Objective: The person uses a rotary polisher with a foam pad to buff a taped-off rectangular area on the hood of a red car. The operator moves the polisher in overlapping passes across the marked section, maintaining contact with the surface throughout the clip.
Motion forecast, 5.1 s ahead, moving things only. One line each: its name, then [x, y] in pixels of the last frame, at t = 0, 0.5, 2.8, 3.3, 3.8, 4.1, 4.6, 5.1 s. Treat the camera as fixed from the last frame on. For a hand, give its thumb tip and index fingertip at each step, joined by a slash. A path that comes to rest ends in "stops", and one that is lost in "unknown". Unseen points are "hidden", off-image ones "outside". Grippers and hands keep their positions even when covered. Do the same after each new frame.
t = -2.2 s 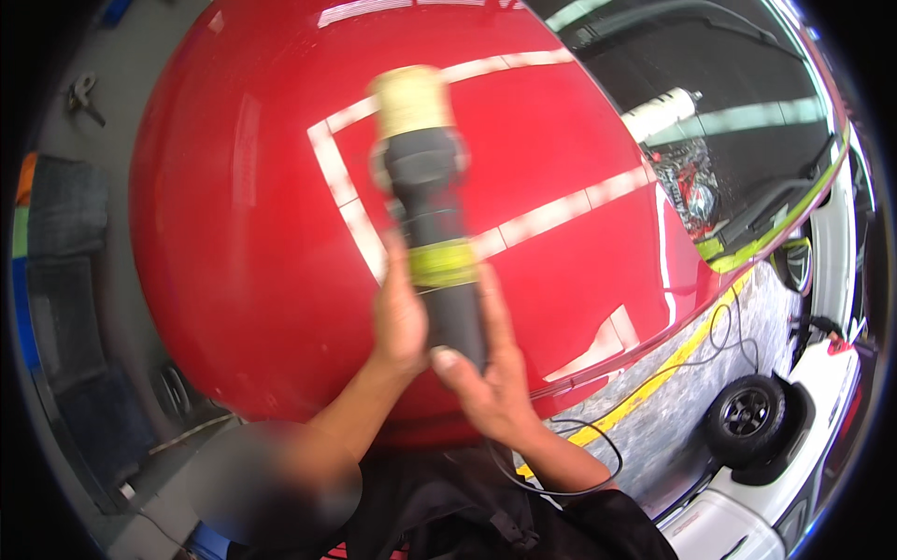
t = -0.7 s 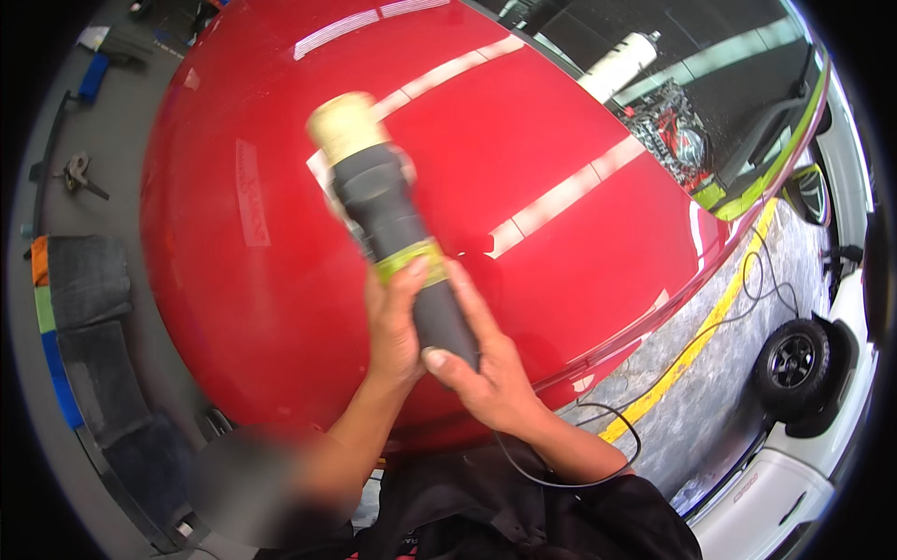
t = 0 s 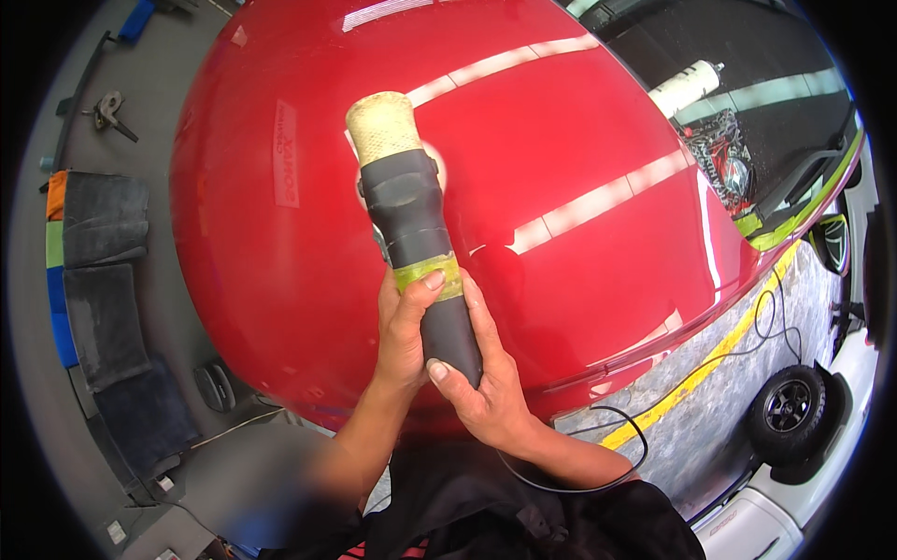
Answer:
black and yellow rotary polisher: [412, 224] [377, 238] [299, 273] [210, 336] [240, 379] [198, 328] [174, 274] [217, 349]
left hand: [414, 266]/[443, 267] [392, 276]/[421, 271] [314, 300]/[331, 279] [224, 350]/[235, 338] [254, 405]/[261, 394] [206, 351]/[217, 340] [176, 298]/[191, 283] [206, 379]/[218, 353]
right hand: [433, 366]/[469, 278] [429, 366]/[452, 280] [332, 367]/[359, 299] [241, 396]/[240, 350] [272, 438]/[268, 404] [221, 387]/[221, 352] [178, 332]/[188, 302] [205, 373]/[226, 374]

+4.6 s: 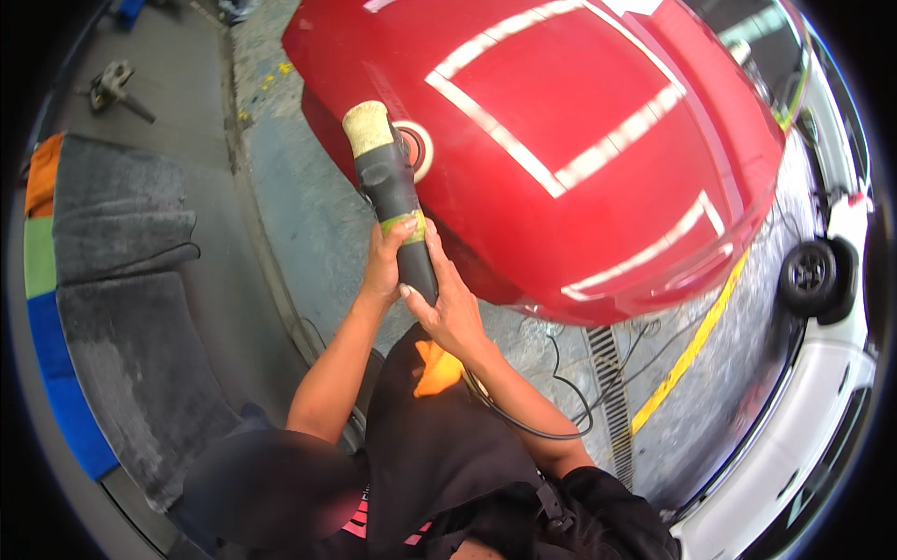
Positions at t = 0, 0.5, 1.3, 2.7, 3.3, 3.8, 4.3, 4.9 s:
black and yellow rotary polisher: [391, 189] [506, 286] [351, 174] [377, 214] [475, 304] [474, 311] [430, 250] [322, 119]
left hand: [409, 224]/[417, 205] [503, 341]/[501, 297] [337, 214]/[348, 206] [361, 269]/[376, 250] [436, 350]/[452, 305] [431, 349]/[457, 299] [396, 302]/[417, 262] [295, 156]/[316, 151]
right hand: [405, 296]/[434, 228] [443, 359]/[509, 328] [304, 251]/[363, 212] [325, 288]/[384, 259] [377, 330]/[437, 333] [378, 320]/[440, 331] [346, 287]/[413, 290] [276, 192]/[328, 160]

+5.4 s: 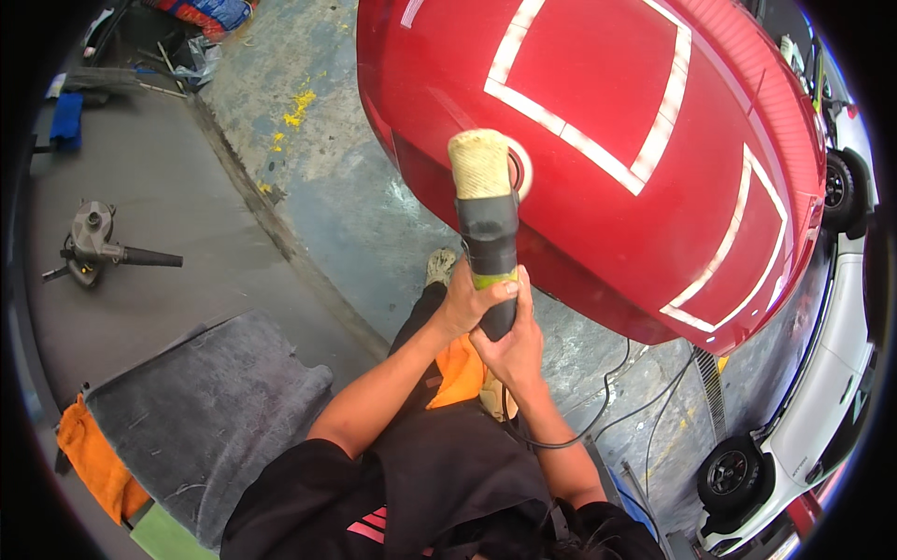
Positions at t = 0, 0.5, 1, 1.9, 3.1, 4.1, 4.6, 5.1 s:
black and yellow rotary polisher: [489, 224] [396, 164] [494, 234] [477, 244] [538, 262] [608, 271] [647, 293] [628, 285]
left hand: [514, 286]/[511, 265] [419, 213]/[428, 186] [512, 300]/[509, 267] [505, 308]/[504, 285] [550, 337]/[545, 312] [614, 340]/[604, 300] [649, 360]/[636, 320] [619, 355]/[611, 310]
right hand: [471, 324]/[525, 265] [408, 276]/[447, 203] [469, 336]/[523, 281] [464, 348]/[514, 289] [490, 359]/[559, 315] [538, 356]/[610, 319] [578, 375]/[638, 341] [542, 356]/[613, 334]

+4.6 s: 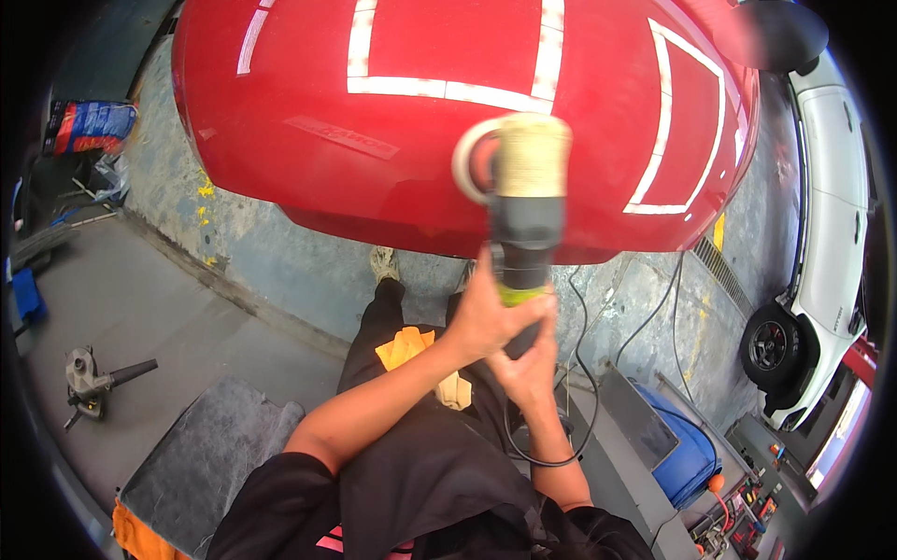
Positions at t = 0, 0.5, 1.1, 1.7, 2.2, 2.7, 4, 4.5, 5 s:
black and yellow rotary polisher: [524, 218] [495, 220] [491, 226] [573, 246] [436, 225] [385, 250] [502, 241] [287, 188] [416, 224]
left hand: [549, 299]/[526, 255] [504, 307]/[488, 256] [526, 303]/[509, 263] [571, 324]/[552, 271] [458, 302]/[446, 257] [427, 314]/[425, 283] [509, 324]/[494, 270] [314, 242]/[326, 234] [442, 293]/[424, 245]
right hand: [477, 342]/[544, 276] [428, 333]/[506, 280] [462, 344]/[524, 275] [490, 344]/[553, 305] [398, 333]/[464, 274] [398, 353]/[438, 286] [440, 343]/[503, 295] [314, 306]/[346, 223] [410, 336]/[456, 264]

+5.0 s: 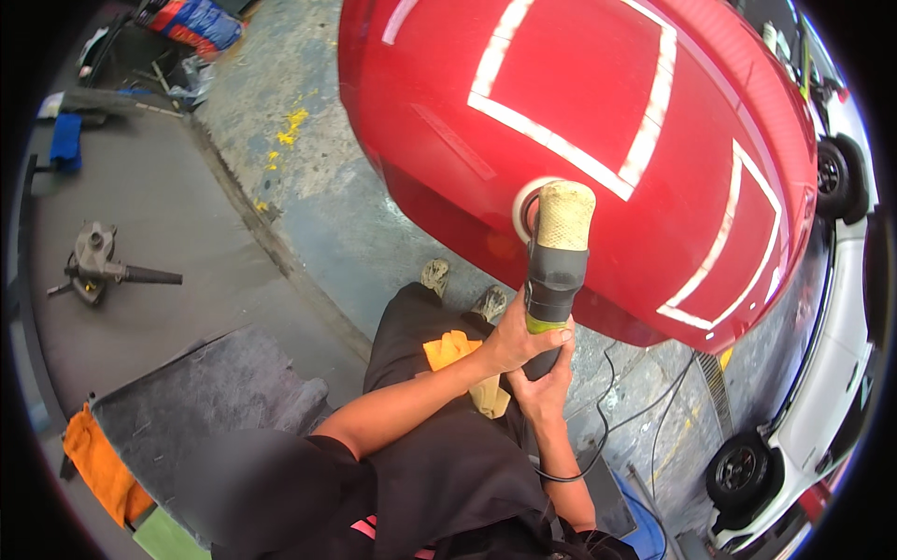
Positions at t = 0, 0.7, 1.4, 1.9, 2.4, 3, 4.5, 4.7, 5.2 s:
black and yellow rotary polisher: [556, 269] [331, 128] [323, 121] [326, 110] [396, 178] [576, 308] [664, 381] [651, 370] [505, 300]
left hand: [568, 332]/[556, 288] [344, 157]/[365, 144] [325, 149]/[353, 133] [329, 139]/[357, 122] [409, 232]/[417, 218] [559, 369]/[553, 316] [637, 424]/[634, 377] [629, 417]/[628, 375] [517, 363]/[517, 342]
right hand: [508, 358]/[569, 312] [354, 221]/[375, 147] [343, 209]/[359, 138] [349, 201]/[363, 129] [378, 281]/[425, 215] [486, 372]/[548, 350] [585, 418]/[620, 405] [575, 411]/[609, 398] [464, 367]/[525, 337]

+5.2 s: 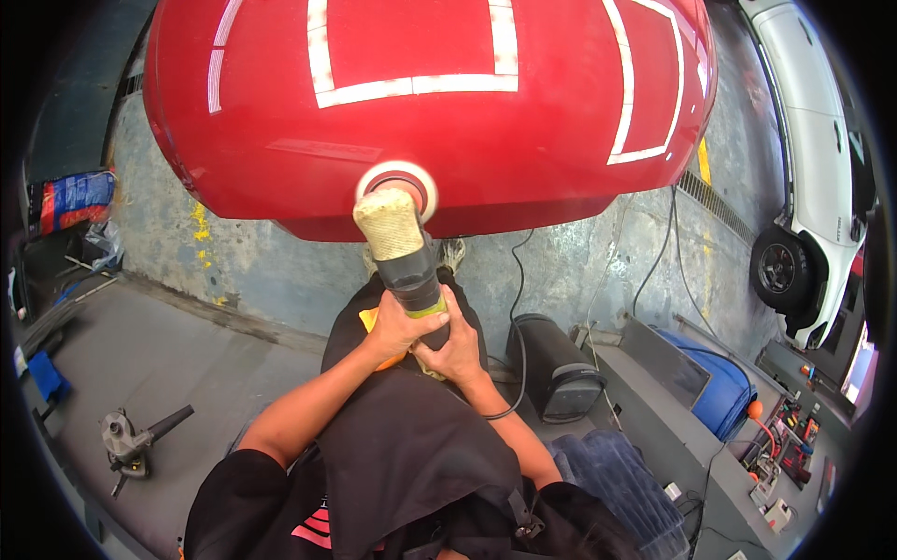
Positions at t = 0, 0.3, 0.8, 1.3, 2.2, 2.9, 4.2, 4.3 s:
black and yellow rotary polisher: [406, 262] [506, 257] [438, 225] [597, 171] [521, 128] [577, 107] [550, 9] [572, 10]
left hand: [446, 314]/[440, 292] [514, 321]/[497, 278] [479, 292]/[467, 271] [622, 239]/[591, 206] [574, 188]/[554, 176] [609, 171]/[587, 152] [593, 52]/[576, 54] [614, 57]/[597, 58]
right hand: [416, 340]/[450, 282] [460, 338]/[514, 292] [439, 329]/[477, 269] [572, 273]/[606, 230] [527, 245]/[558, 183] [564, 211]/[594, 174] [576, 113]/[591, 63] [598, 111]/[611, 69]

